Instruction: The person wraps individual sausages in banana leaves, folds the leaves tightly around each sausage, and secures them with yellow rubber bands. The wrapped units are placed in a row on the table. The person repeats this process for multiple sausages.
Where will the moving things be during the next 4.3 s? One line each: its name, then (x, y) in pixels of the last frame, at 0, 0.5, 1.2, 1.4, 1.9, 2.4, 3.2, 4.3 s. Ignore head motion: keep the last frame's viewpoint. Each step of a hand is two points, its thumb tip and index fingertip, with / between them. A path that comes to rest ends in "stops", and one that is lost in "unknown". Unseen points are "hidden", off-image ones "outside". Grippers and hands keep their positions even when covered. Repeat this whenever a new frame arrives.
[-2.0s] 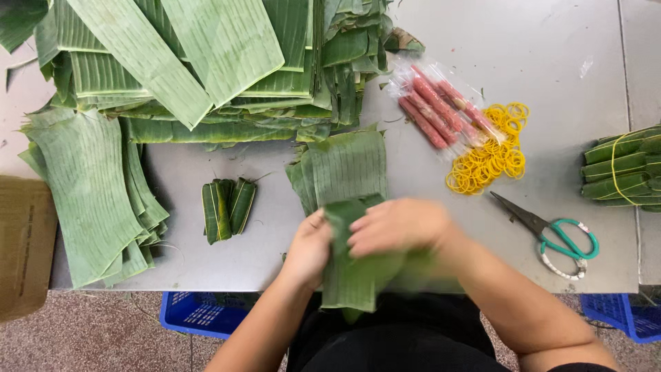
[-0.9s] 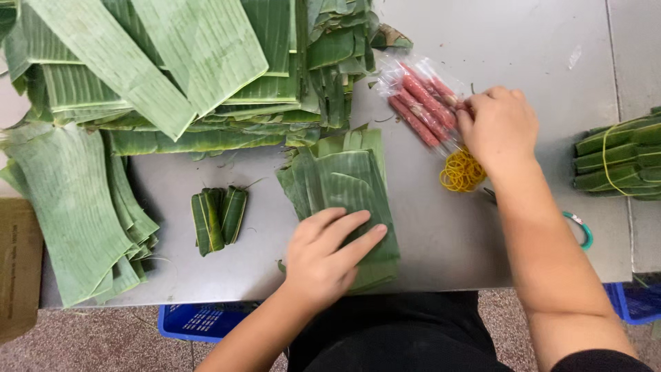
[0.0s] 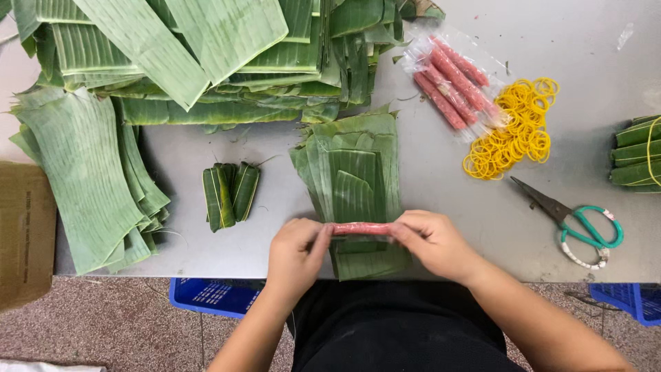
folded dark green banana leaf piece: (356, 196) (356, 196) (351, 180) (354, 177) (350, 158) (367, 210) (365, 206) (362, 186)
banana leaf wrapper: (356, 142) (356, 142) (356, 142) (356, 142) (356, 142) (356, 142) (372, 203) (365, 187)
left hand: (330, 229)/(322, 239) (347, 252)/(346, 224) (349, 208)/(345, 194) (349, 215)/(356, 201) (359, 223)/(356, 218) (363, 277)/(371, 250) (363, 207)/(359, 200) (358, 199)/(356, 180)
right hand: (394, 229)/(393, 238) (377, 245)/(372, 222) (366, 207)/(367, 189) (370, 210)/(363, 191) (365, 183)/(355, 161) (381, 236)/(372, 214) (384, 223)/(382, 206) (370, 201)/(370, 176)

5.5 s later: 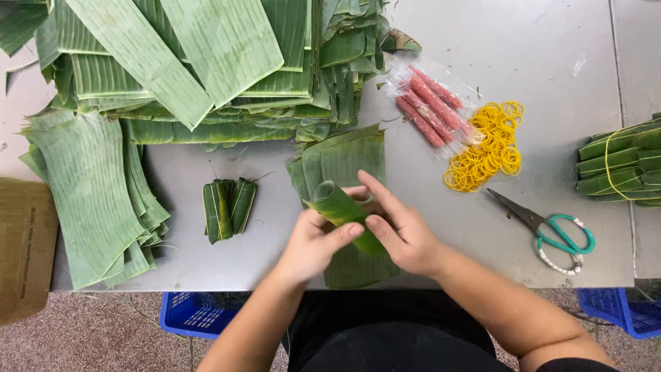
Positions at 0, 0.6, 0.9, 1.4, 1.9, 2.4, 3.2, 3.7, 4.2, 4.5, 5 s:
banana leaf wrapper: (349, 217) (369, 244) (363, 230) (370, 260) (383, 259) (393, 260) (349, 232) (346, 227) (337, 244) (352, 225) (334, 270)
yellow rubber band: hidden hidden hidden hidden hidden hidden (375, 233) (340, 228) (369, 206) (350, 228) (355, 268)
left hand: (359, 227)/(363, 193) (362, 261)/(350, 196) (367, 270)/(357, 198) (352, 256)/(394, 232) (377, 287)/(382, 220) (395, 291)/(386, 221) (336, 271)/(366, 197) (340, 270)/(341, 193) (363, 252)/(303, 223) (366, 265)/(330, 186) (333, 322)/(334, 225)
right hand: (367, 226)/(362, 179) (379, 281)/(364, 216) (370, 278)/(361, 214) (368, 263)/(362, 251) (387, 227)/(376, 212) (411, 211)/(397, 204) (385, 230)/(379, 231) (356, 271)/(366, 268) (384, 215)/(355, 194) (377, 253)/(342, 235) (355, 235)/(336, 245)

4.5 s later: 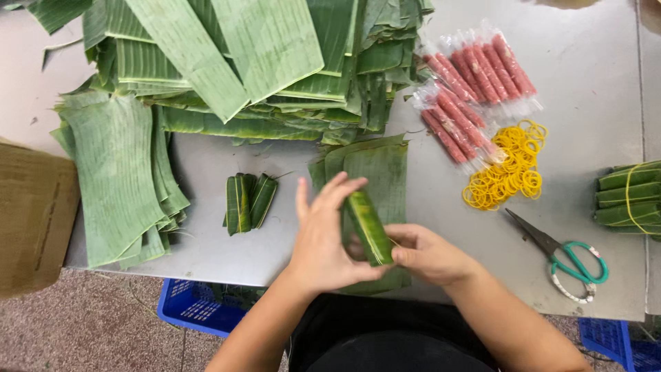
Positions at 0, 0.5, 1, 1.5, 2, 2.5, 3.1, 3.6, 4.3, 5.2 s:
banana leaf wrapper: (369, 227) (353, 269) (253, 225) (314, 255) (331, 294) (258, 187) (212, 183) stops
yellow rubber band: (370, 229) (374, 268) (351, 265) (328, 263) (337, 286) hidden hidden hidden hidden hidden
wide pale banana leaf piece: (271, 43) (271, 43) (271, 43) (271, 43) (271, 43) (266, 45) (260, 133) (259, 128) (40, 126) (106, 177)
narrow pale banana leaf strip: (194, 54) (194, 54) (194, 54) (194, 54) (194, 54) (194, 54) (209, 125) (153, 145) (40, 168) hidden
large banana leaf sheet: (333, 31) (333, 31) (333, 31) (333, 31) (333, 31) (333, 31) (333, 31) (333, 31) (228, 22) (230, 94)
left hand: (383, 267)/(356, 186) (350, 319)/(361, 223) (281, 251)/(216, 191) (317, 278)/(281, 213) (312, 338)/(317, 246) (256, 239)/(255, 210) (270, 189)/(277, 167) (193, 196)/(199, 172) (65, 215)/(33, 213) (160, 197)/(195, 157)
right hand: (394, 256)/(359, 236) (374, 237)/(353, 245) (289, 294)/(284, 258) (324, 224)/(314, 239) (340, 260)/(331, 261) (264, 146)/(249, 107) (328, 200)/(342, 148) (300, 185)/(295, 175) (285, 63)/(287, 35) (278, 186)/(276, 182)

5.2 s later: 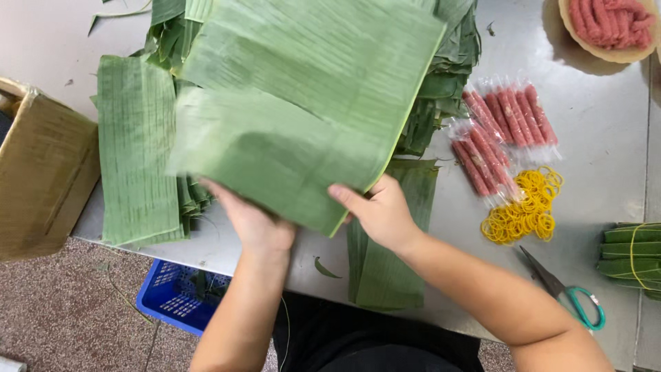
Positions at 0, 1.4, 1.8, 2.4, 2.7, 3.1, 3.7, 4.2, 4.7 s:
large banana leaf sheet: (310, 93) (430, 42) (401, 54) stops
torn banana leaf piece: (258, 155) (54, 313) (315, 186) (417, 245) (433, 215) (419, 213) (420, 208) (426, 201) (426, 201)
pink sausage in clear plastic: hidden hidden hidden (499, 169) (481, 162) (476, 165) (486, 187) (400, 215) (403, 224)
left hand: (218, 178)/(254, 146) outside (313, 255)/(310, 233) (381, 204)/(395, 202) (407, 276)/(437, 258) (404, 296)/(420, 249) (419, 266)/(419, 229) (390, 220)/(400, 207) (393, 224)/(394, 219)
right hand: (334, 187)/(329, 183) (409, 48)/(401, 80) (386, 160)/(353, 150) (479, 217)/(483, 206) (483, 183)/(493, 172) (492, 178)/(498, 175) (521, 187)/(488, 178) (423, 231)/(417, 218) (424, 231)/(415, 226)

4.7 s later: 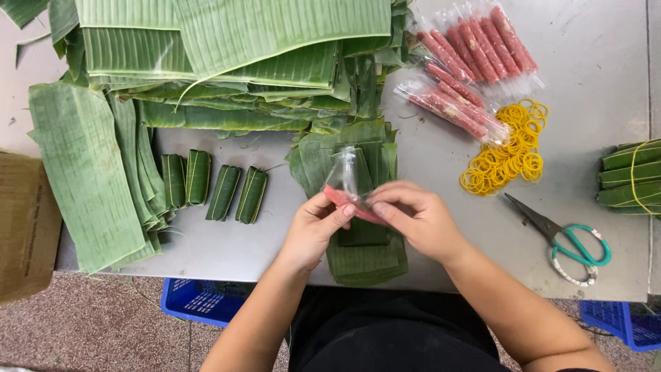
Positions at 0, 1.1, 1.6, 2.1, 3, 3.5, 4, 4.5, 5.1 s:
torn banana leaf piece: (362, 188) (362, 188) (362, 188) (359, 179) (364, 168) (357, 194) (364, 222) (363, 218) (353, 192)
pink sausage in clear plastic: (354, 208) (357, 206) (363, 224) (367, 215) hidden hidden hidden hidden hidden
banana leaf wrapper: (367, 260) (367, 260) (367, 260) (367, 260) (367, 260) (367, 260) (367, 260) (358, 200) (356, 184)
left hand: (349, 208)/(352, 201) (340, 208)/(340, 201) (337, 230)/(328, 234) (358, 227)/(355, 211) (349, 188)/(346, 179) (361, 279)/(368, 246) (355, 234)/(358, 221) (352, 230)/(347, 217) (346, 201)/(338, 189)
right hand: (382, 210)/(373, 205) (377, 221)/(370, 207) (389, 225)/(398, 226) (378, 230)/(375, 210) (377, 192)/(367, 175) (374, 215)/(363, 196) (376, 233)/(373, 218) (371, 230)/(369, 210) (360, 204)/(357, 188)

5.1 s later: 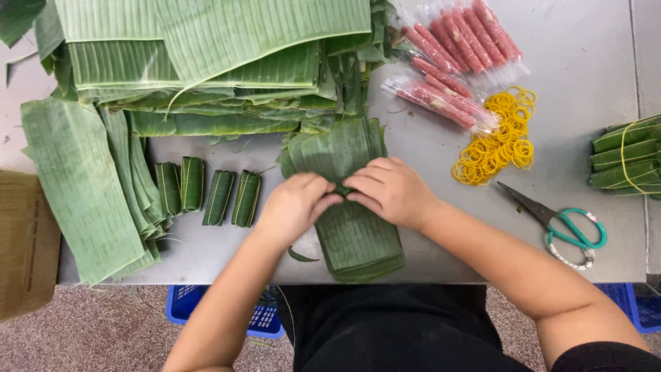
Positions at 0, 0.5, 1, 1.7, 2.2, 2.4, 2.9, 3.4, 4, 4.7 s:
banana leaf wrapper: (341, 181) (333, 157) (343, 198) (358, 215) (373, 215) (379, 233) (396, 249) (390, 239) (428, 249) (423, 234)
left hand: (338, 200)/(330, 189) (330, 177)/(324, 152) (354, 219)/(348, 184) (376, 238)/(364, 195) (376, 259)/(369, 198) (370, 253)/(380, 210) (358, 265)/(407, 235) (386, 293)/(377, 213) (398, 285)/(390, 223) (401, 288)/(380, 211)
right hand: (352, 202)/(348, 186) (351, 175)/(335, 155) (366, 200)/(356, 164) (368, 272)/(351, 221) (380, 248)/(361, 219) (372, 267)/(362, 225) (374, 269)/(368, 256) (395, 233)/(379, 208) (400, 238)/(393, 235) (476, 170)/(478, 163)

